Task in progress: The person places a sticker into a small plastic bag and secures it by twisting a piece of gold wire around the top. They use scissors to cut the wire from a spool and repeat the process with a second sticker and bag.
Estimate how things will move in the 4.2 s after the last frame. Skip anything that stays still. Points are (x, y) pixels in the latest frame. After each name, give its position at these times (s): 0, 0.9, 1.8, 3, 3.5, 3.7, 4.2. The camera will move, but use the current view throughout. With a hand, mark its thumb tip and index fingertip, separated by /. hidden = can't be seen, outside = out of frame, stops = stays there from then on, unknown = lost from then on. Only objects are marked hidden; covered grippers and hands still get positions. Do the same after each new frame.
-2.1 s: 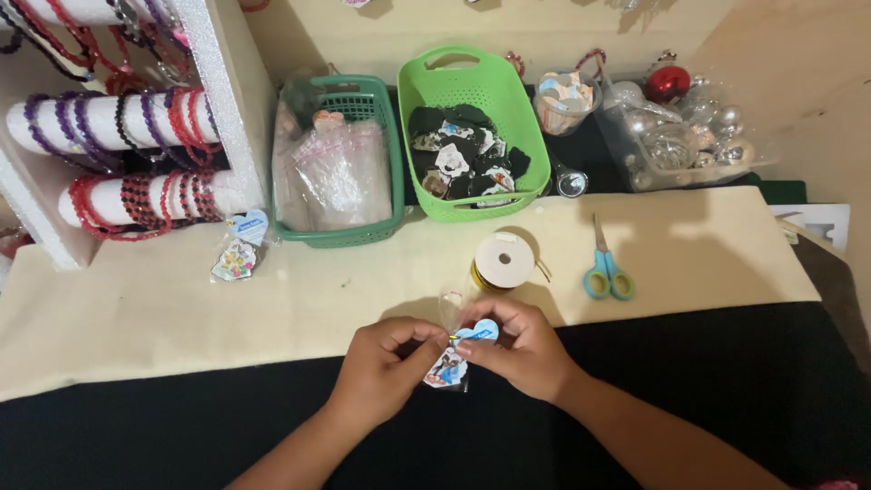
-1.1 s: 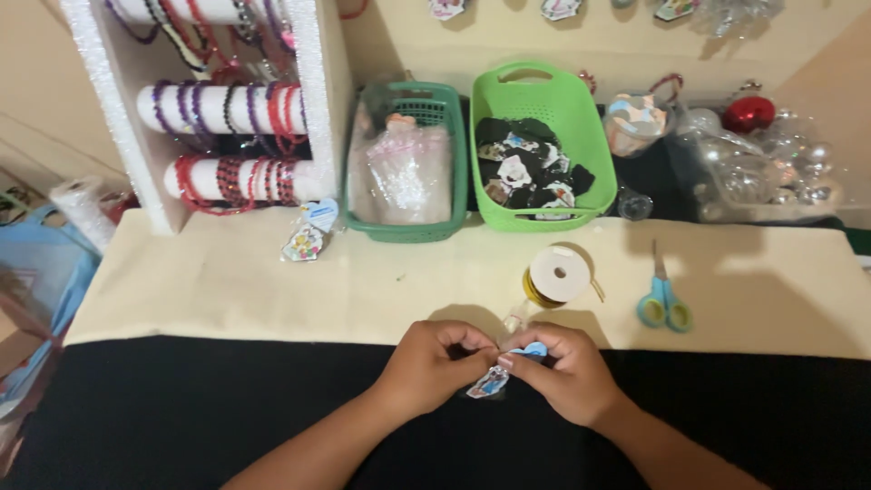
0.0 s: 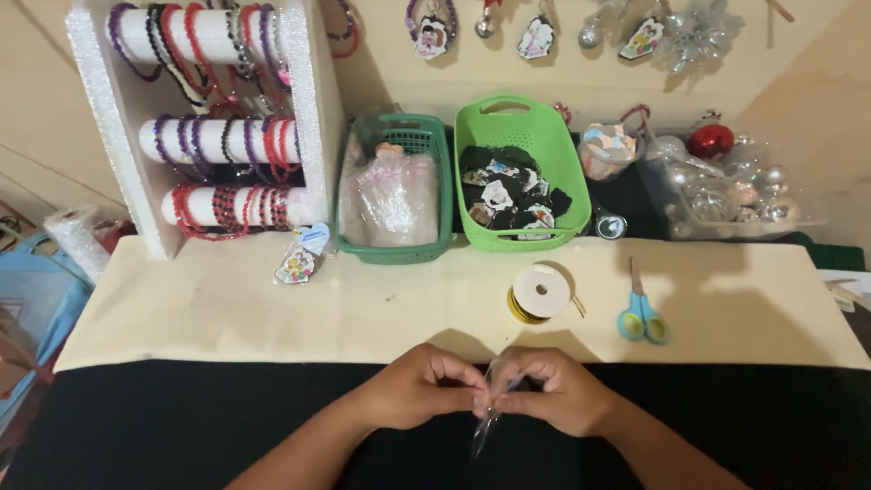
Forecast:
bagged sticker with blue heart tag: (489, 407) (495, 418) (484, 365) (284, 256) stops
left hand: (478, 401)/(484, 406) (487, 430)/(487, 374) (475, 363)/(478, 352) (256, 238)/(247, 227) (258, 233)/(252, 227) (304, 236)/(296, 224) (376, 187)/(360, 169)
right hand: (501, 407)/(499, 401) (496, 434)/(481, 385) (509, 352)/(502, 337) (514, 360)/(505, 333) (511, 362)/(503, 335) (508, 361)/(501, 336) (506, 368)/(500, 342)

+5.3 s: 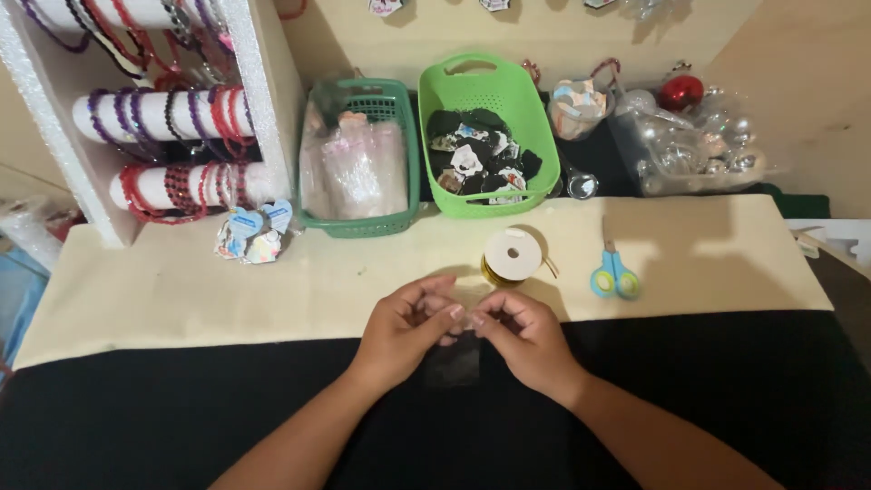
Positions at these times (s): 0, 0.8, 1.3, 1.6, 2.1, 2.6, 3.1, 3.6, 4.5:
small clear plastic bag: (455, 340) (450, 338) (448, 336) (453, 323) (454, 312) (437, 309) (426, 311) (427, 311) (434, 312)
white cartoon sticker with black backing: hidden hidden hidden hidden hidden hidden hidden (483, 170) (501, 250)
left hand: (451, 312)/(454, 284) (449, 324)/(452, 318) (445, 325)/(453, 315) (437, 310)/(443, 290) (445, 318)/(449, 300) (431, 298)/(435, 294) (430, 305)/(430, 303) (427, 305)/(429, 298) (433, 303)/(436, 298)
right hand: (478, 320)/(477, 319) (476, 312)/(483, 276) (467, 325)/(471, 313) (464, 328)/(472, 287) (465, 328)/(468, 284) (472, 328)/(477, 294) (512, 168)/(510, 158) (476, 183)/(473, 173) (507, 269)/(511, 232)

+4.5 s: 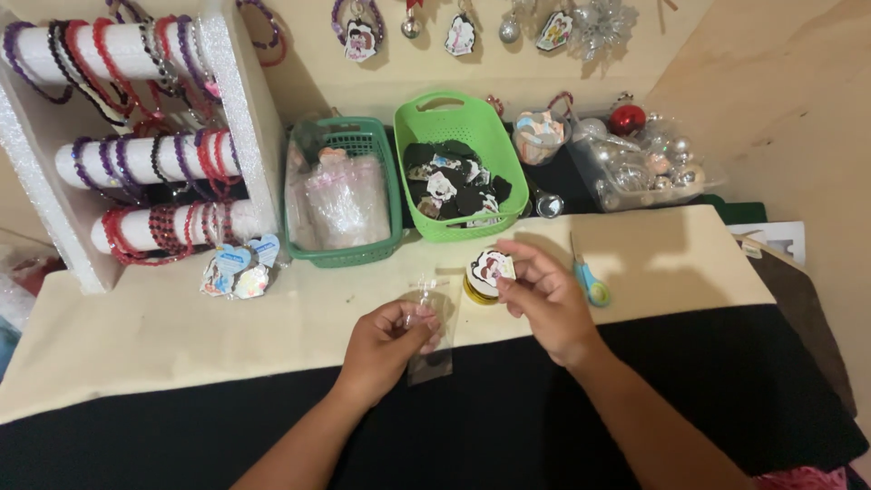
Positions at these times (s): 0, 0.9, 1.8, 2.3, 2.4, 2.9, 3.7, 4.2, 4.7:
small clear plastic bag: (431, 333) (444, 366) (447, 364) (448, 362) (448, 362) (450, 360) (445, 358) (445, 360) (442, 345)
white cartoon sticker with black backing: (493, 268) (474, 302) (456, 334) (454, 346) (454, 347) (454, 350) (450, 353) (449, 349) (438, 339)
left hand: (430, 324)/(432, 319) (450, 356)/(458, 340) (449, 347)/(458, 342) (451, 345)/(458, 338) (449, 345)/(459, 336) (452, 347)/(459, 334) (447, 346)/(450, 343) (447, 344)/(449, 338) (434, 334)/(434, 329)
right hand: (500, 286)/(501, 251) (480, 313)/(479, 285) (472, 325)/(465, 310) (468, 337)/(462, 324) (466, 340)/(461, 327) (467, 337)/(471, 325) (467, 342)/(467, 334) (464, 341)/(463, 329) (470, 327)/(478, 325)

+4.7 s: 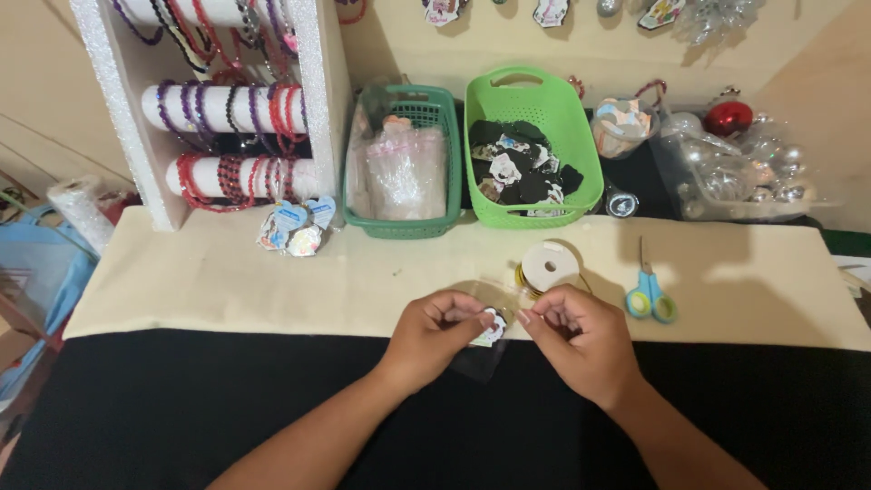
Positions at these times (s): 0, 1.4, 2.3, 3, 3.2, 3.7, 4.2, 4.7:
small clear plastic bag: (490, 333) (493, 337) (505, 325) (511, 320) (511, 321) (520, 311) stops
white cartoon sticker with black backing: (487, 327) (491, 333) (504, 321) (498, 320) (503, 327) (503, 315) (502, 319) (500, 306)
right hand: (523, 320)/(531, 319) (508, 338)/(510, 313) (523, 316)/(520, 309) (531, 310)/(523, 303) (527, 314)/(523, 298) (534, 315)/(532, 309) (533, 318)/(529, 307) (533, 314)/(530, 302)

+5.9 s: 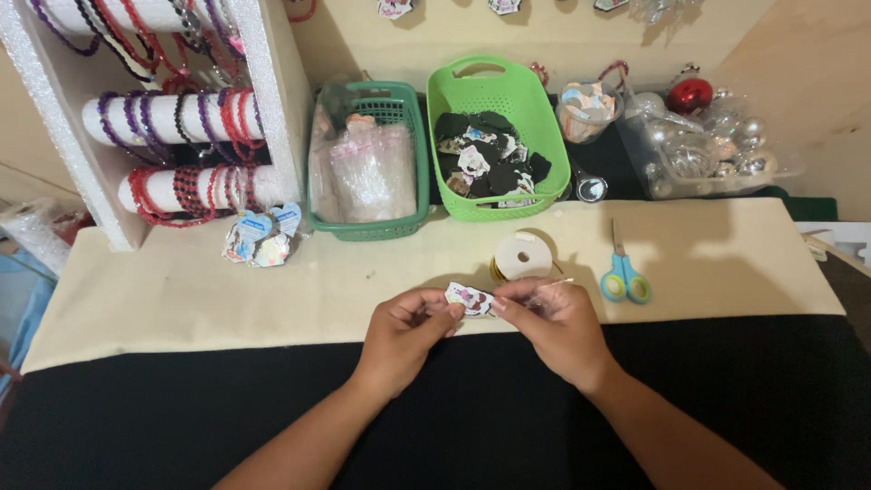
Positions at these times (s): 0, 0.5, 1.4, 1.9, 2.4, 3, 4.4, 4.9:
small clear plastic bag: (494, 299) (491, 301) (481, 325) (468, 320) stops
white cartoon sticker with black backing: (470, 299) (468, 300) (478, 342) (467, 342) (474, 331) stops
left hand: (456, 311)/(463, 304) (454, 308)/(460, 303) (465, 329)/(468, 316) (459, 323)/(464, 318) (463, 329)/(460, 318) stops
right hand: (501, 307)/(496, 295) (503, 307)/(499, 300) (495, 314)/(487, 307) (489, 318)/(482, 310) (497, 310)/(490, 289) (498, 310)/(493, 299) (498, 311)/(493, 294) (492, 318)/(484, 306)

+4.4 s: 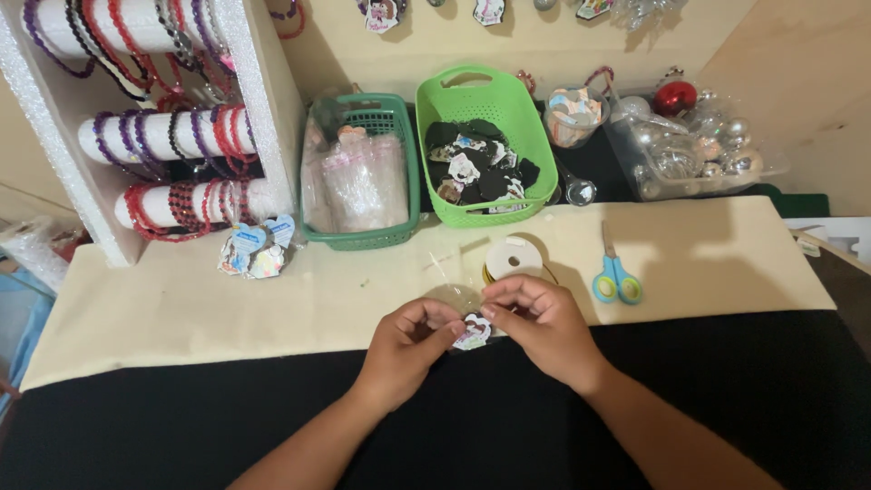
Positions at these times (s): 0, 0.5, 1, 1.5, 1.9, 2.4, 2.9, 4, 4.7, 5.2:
small clear plastic bag: (467, 313) (464, 317) (470, 324) (464, 322) (452, 312) (451, 319) (454, 323) (459, 328) (455, 330) (468, 325)
white cartoon sticker with black backing: (472, 331) (467, 332) (472, 339) (468, 338) (463, 329) (462, 330) (460, 337) (461, 337) (456, 341) (469, 334)
left hand: (458, 330)/(459, 324) (459, 329)/(463, 309) (466, 336)/(470, 316) (458, 328)/(461, 314) (440, 312)/(450, 312) (440, 316)/(449, 314) (450, 322)/(447, 310) (450, 321)/(458, 312) (447, 320)/(453, 315) (452, 327)/(449, 291)
right hand: (490, 313)/(485, 296) (484, 320)/(476, 308) (486, 320)/(482, 312) (480, 321)/(475, 311) (475, 330)/(473, 322) (475, 328)/(469, 318) (472, 334)/(463, 308) (470, 329)/(470, 324) (466, 335)/(468, 317) (490, 321)/(483, 316)

